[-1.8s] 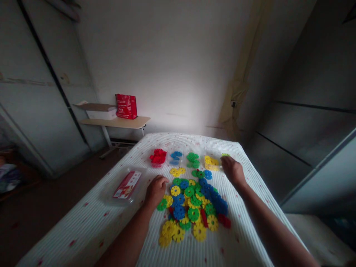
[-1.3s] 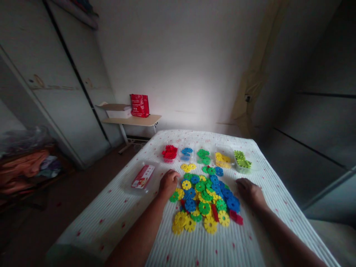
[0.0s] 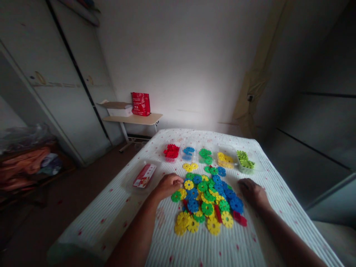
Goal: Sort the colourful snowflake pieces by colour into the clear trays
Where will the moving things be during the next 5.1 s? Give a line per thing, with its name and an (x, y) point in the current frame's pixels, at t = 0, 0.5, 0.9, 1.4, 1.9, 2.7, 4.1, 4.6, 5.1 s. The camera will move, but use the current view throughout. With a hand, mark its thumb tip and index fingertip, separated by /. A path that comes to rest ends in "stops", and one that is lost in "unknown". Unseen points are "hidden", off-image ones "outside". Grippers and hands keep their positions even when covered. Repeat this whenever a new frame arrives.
blue snowflake piece: (192, 205) (192, 205) (192, 205) (192, 205) (193, 205) (192, 184) (190, 150) stops
left hand: (179, 185)/(184, 183) (184, 184)/(187, 177) (184, 185)/(188, 177) (187, 188)/(190, 178) (191, 216)/(199, 200) (190, 183)/(191, 184) (176, 175)/(179, 174) stops

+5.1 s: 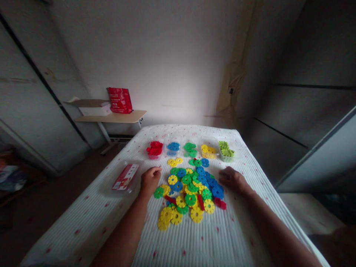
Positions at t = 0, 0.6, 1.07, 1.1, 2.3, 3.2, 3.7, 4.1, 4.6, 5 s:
yellow snowflake piece: (209, 206) (209, 206) (209, 206) (209, 206) (209, 208) (205, 199) (204, 195) (203, 192) (205, 173) (207, 160)
right hand: (221, 178)/(219, 175) (220, 181)/(219, 175) (221, 181)/(219, 175) (221, 181)/(219, 175) (207, 210)/(204, 201) (207, 202)/(204, 198) (189, 204)/(182, 196) (202, 197)/(196, 189) (197, 220)/(192, 213) (199, 218)/(195, 211)

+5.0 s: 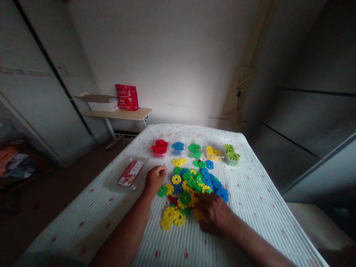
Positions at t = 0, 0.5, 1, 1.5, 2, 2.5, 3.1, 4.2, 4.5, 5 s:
yellow snowflake piece: (212, 163) (215, 149) (212, 152) hidden hidden hidden hidden hidden hidden hidden
blue snowflake piece: hidden hidden hidden hidden (173, 178) (171, 174) (172, 171) hidden hidden (205, 181)
left hand: (164, 171)/(167, 169) (163, 171)/(166, 170) (165, 172)/(168, 171) (168, 182)/(178, 173) (174, 183)/(177, 174) (172, 178)/(174, 173) (170, 171)/(171, 170) (205, 181)/(206, 182) (205, 180)/(207, 181) (201, 179)/(208, 181)
right hand: (202, 221)/(199, 213) (213, 150)/(214, 145) (220, 176)/(220, 181) (223, 175)/(221, 176) stops

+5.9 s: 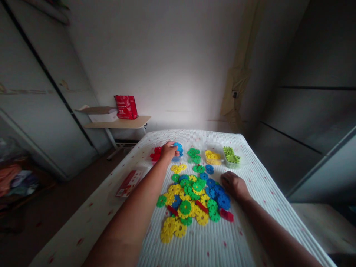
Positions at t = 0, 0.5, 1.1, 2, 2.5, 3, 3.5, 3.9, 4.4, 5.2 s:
yellow snowflake piece: (205, 199) (205, 199) (205, 199) (205, 199) (206, 198) (208, 198) (211, 188) (211, 192) (215, 152) (211, 155)
left hand: (178, 147)/(176, 143) (169, 174)/(173, 173) (163, 184)/(168, 182) stops
right hand: (223, 178)/(222, 182) (223, 179)/(221, 181) (198, 194)/(190, 185) (201, 188)/(196, 184) (207, 201)/(200, 197) (206, 203)/(204, 198) (210, 188)/(214, 186) (207, 191)/(210, 188) (216, 151)/(215, 148) (223, 181)/(221, 182)

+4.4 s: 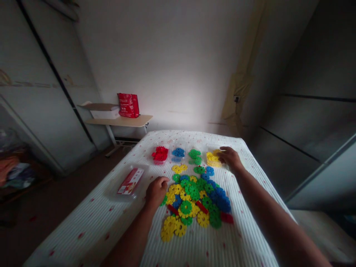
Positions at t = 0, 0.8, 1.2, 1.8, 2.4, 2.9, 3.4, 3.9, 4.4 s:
blue snowflake piece: hidden hidden hidden hidden hidden (190, 174) (183, 180) (182, 186) (184, 180)
left hand: (165, 183)/(169, 181) (164, 184)/(169, 182) (165, 183)/(170, 182) (187, 180)/(192, 178) (207, 179)/(208, 175) (188, 175)/(192, 169) (179, 181)/(184, 176) (180, 184)/(185, 184) (179, 180)/(185, 175)
right hand: (218, 153)/(217, 151) (224, 184)/(221, 185) stops

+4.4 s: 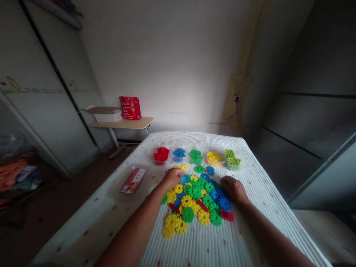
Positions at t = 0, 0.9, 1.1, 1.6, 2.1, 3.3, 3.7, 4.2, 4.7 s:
blue snowflake piece: (185, 179) (185, 180) (186, 180) (184, 180) (176, 150) (179, 152) stops
green snowflake piece: hidden hidden hidden (209, 188) (209, 188) (209, 188) (209, 187) (206, 186) (201, 190)
left hand: (180, 180)/(186, 174) (181, 185)/(189, 177) (182, 185)/(188, 177) (180, 181)/(184, 179) (177, 152)/(174, 145) (166, 181)/(171, 180) stops
right hand: (222, 182)/(221, 184) (223, 182)/(221, 184) (222, 182)/(220, 184) (223, 182)/(221, 184) (222, 182)/(221, 184) (210, 188)/(210, 184) (210, 189)/(210, 185) (208, 187)/(204, 182) (205, 199)/(200, 192)

